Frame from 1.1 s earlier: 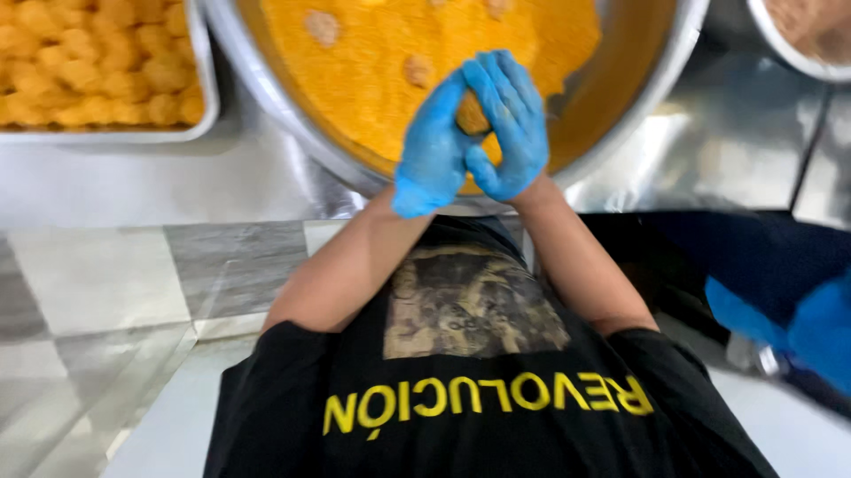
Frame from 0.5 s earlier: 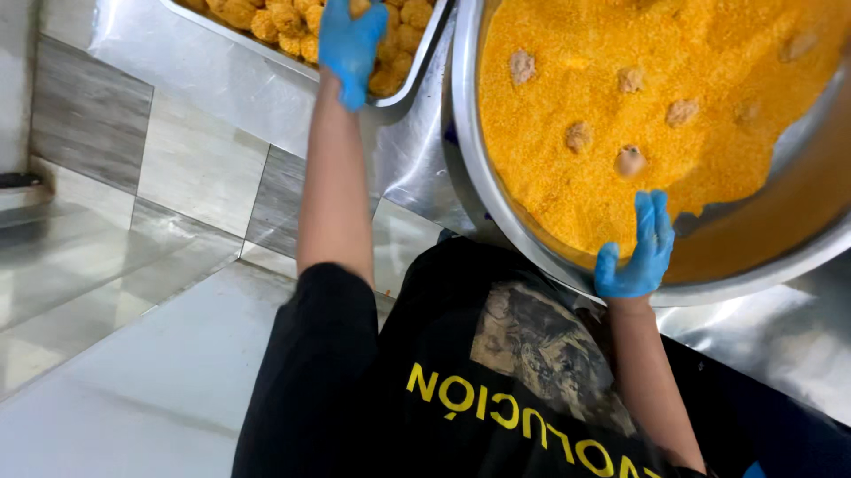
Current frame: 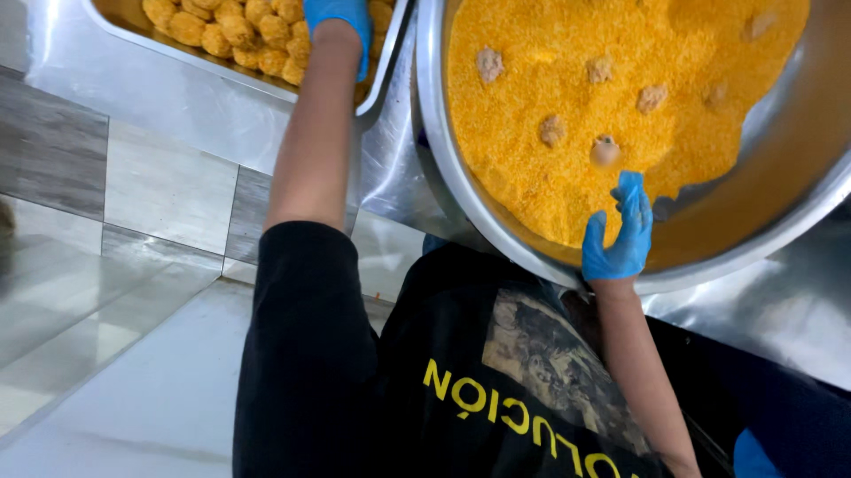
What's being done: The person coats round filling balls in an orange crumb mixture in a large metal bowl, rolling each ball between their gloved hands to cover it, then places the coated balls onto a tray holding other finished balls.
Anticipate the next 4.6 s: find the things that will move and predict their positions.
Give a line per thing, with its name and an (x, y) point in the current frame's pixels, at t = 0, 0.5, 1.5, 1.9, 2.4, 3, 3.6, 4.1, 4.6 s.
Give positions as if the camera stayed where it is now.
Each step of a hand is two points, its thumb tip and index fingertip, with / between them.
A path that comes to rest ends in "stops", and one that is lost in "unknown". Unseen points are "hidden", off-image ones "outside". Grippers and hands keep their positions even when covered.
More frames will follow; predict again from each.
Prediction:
round filling ball: (605, 150) (605, 150) (605, 150) (605, 150) hidden hidden (715, 131) (749, 168) (758, 173)
left hand: (373, 12)/(362, 2) (451, 195)/(458, 179) (481, 164)/(458, 164) (480, 168)/(462, 167) (483, 169)/(464, 166) (485, 167)/(470, 168) (490, 163)/(475, 163) (480, 166)/(465, 170) (476, 161)/(463, 169)
right hand: (600, 214)/(631, 182) (698, 159)/(693, 148) (638, 107)/(608, 119) (633, 94)/(610, 109) (622, 98)/(593, 127) (564, 127)/(568, 133) (756, 95)/(715, 93) (788, 135)/(727, 126) (798, 143)/(743, 135)

